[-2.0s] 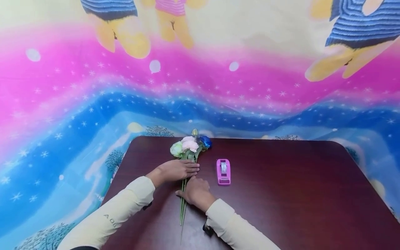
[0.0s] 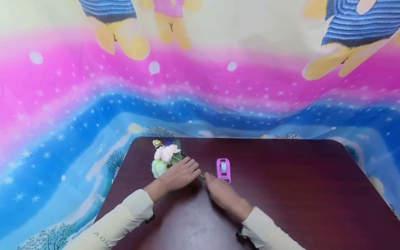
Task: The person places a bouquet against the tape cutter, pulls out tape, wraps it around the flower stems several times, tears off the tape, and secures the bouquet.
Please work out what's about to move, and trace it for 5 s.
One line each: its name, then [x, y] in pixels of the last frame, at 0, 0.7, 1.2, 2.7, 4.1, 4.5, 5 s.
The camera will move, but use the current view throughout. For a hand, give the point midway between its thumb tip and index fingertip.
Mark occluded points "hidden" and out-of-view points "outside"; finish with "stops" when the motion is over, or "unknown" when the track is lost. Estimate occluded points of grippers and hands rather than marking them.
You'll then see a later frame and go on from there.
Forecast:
bouquet of artificial flowers: [180, 165] [186, 176] [190, 177] stops
left hand: [199, 173] [209, 180] [216, 181] stops
right hand: [208, 182] [227, 189] [236, 184] [227, 178] [228, 169] [227, 173] [231, 188]

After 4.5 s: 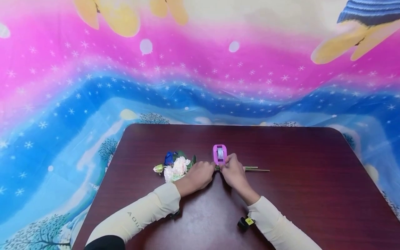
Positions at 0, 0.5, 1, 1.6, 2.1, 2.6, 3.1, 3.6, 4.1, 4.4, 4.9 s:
left hand: [213, 172] [213, 172] [213, 170] [215, 171] [217, 166] stops
right hand: [225, 164] [229, 179] [230, 183] [231, 182] [228, 179] [224, 175] [228, 169] [226, 163] [224, 161] [223, 162] [225, 166]

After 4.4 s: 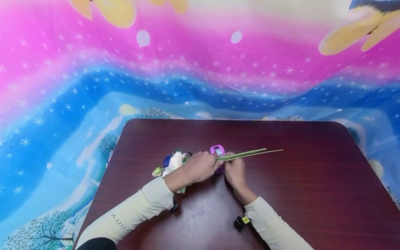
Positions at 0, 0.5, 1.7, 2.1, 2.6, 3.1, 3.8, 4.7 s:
left hand: [221, 164] [220, 163] [220, 159] [221, 158] [218, 160] [218, 167] [214, 168] [214, 170]
right hand: [225, 158] [227, 162] [226, 156] [223, 163] [223, 157] [228, 176] [224, 171] [225, 166]

